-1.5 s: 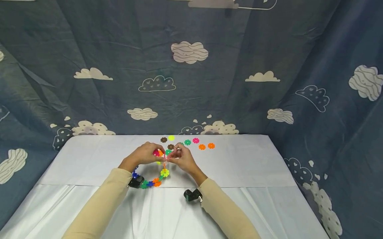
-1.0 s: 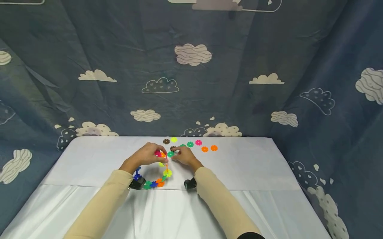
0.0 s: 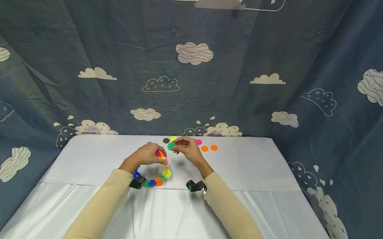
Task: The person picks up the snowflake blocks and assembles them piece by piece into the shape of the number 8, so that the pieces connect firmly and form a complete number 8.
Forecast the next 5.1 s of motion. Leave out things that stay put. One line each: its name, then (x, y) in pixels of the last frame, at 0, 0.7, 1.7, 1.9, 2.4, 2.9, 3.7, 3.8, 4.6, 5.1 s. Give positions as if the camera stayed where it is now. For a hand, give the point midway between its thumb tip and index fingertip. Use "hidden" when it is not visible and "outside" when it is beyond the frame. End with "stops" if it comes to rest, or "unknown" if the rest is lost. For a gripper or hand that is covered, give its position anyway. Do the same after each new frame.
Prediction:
multicolored snowflake block assembly: (154, 175) (155, 174) (153, 173) (153, 173) (159, 172) (174, 170) (178, 178) (178, 178) (170, 184) (167, 185)
green snowflake block: (171, 146) (167, 151) (164, 153) (164, 153) (165, 150) (163, 149) (162, 161) (162, 162) (163, 163) (158, 165)
left hand: (173, 160) (173, 159) (173, 160) (172, 160) (175, 159) (178, 153) (168, 163) (167, 164) (167, 162) (162, 164)
right hand: (178, 145) (174, 148) (171, 152) (172, 152) (172, 148) (171, 146) (170, 158) (170, 159) (173, 161) (170, 160)

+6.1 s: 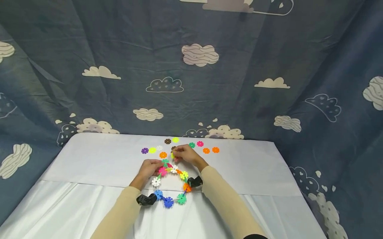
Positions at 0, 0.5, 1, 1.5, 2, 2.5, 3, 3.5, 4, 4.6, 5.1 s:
multicolored snowflake block assembly: (171, 185) (172, 186) (172, 186) (172, 187) (172, 188) (170, 189) (172, 189) (172, 190) (174, 188) (178, 182) (178, 181)
yellow snowflake block: (172, 156) (167, 157) (166, 158) (166, 159) (165, 160) (164, 161) (165, 161) hidden hidden (159, 160) (160, 158)
right hand: (178, 153) (172, 152) (171, 154) (170, 155) (169, 156) (170, 157) (170, 157) (174, 151) (197, 146) (211, 153) (206, 150)

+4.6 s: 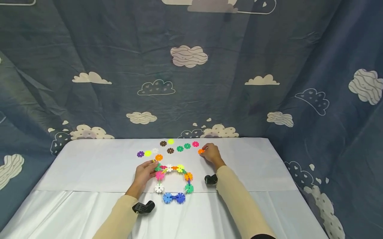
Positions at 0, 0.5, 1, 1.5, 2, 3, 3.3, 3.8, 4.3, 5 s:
green snowflake block: (158, 168) (159, 167) (162, 160) (163, 160) (163, 160) (162, 161) (163, 167) (161, 173) stops
yellow snowflake block: (154, 162) (155, 161) (159, 154) (160, 153) (160, 154) (157, 157) (157, 162) (157, 170) stops
orange snowflake block: (201, 151) (196, 152) (164, 145) (159, 146) (157, 148) (152, 154) (153, 162) (153, 167) stops
left hand: (161, 161) (163, 159) (166, 154) (168, 153) (167, 154) (165, 156) (165, 163) (157, 167) stops
right hand: (207, 152) (201, 150) (172, 143) (164, 142) (163, 145) (158, 151) (160, 156) (162, 160) (165, 157) (162, 156)

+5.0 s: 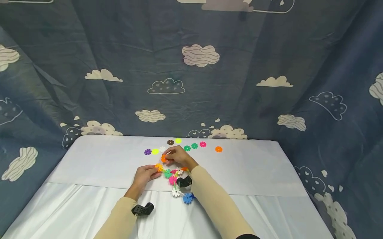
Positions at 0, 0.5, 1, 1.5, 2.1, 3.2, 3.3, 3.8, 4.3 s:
multicolored snowflake block assembly: (178, 183) (177, 183) (177, 182) (177, 183) (177, 183) (178, 184) (178, 184) (183, 177) (184, 177)
orange snowflake block: (159, 168) (159, 167) (159, 168) (159, 168) (159, 168) (160, 169) (161, 168) (163, 171) (164, 174)
orange snowflake block: (164, 159) (159, 161) (159, 160) (158, 161) (159, 161) (158, 165) (158, 165) (160, 167) (160, 168)
right hand: (170, 155) (164, 156) (164, 156) (163, 157) (164, 157) (162, 161) (162, 160) (162, 163) (164, 160)

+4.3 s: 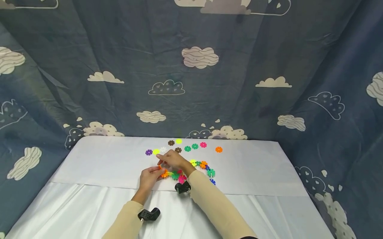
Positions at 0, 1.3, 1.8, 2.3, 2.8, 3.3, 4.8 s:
orange snowflake block: (219, 149) (215, 151) (175, 152) (161, 156) (160, 156) (160, 159) (157, 168)
right hand: (164, 160) (218, 149) (180, 149) (167, 153) (165, 154) (165, 156) (206, 142)

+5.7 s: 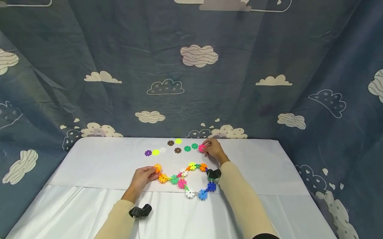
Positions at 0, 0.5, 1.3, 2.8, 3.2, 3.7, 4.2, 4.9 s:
pink snowflake block: (202, 148) (168, 158) (160, 163) (157, 167) stops
green snowflake block: (187, 149) (187, 149) (187, 149) (187, 149) (187, 149) (186, 150) (180, 147) (159, 159)
right hand: (208, 146) (174, 153) (164, 159) (163, 159) (183, 148) (193, 150) (186, 149) (166, 155)

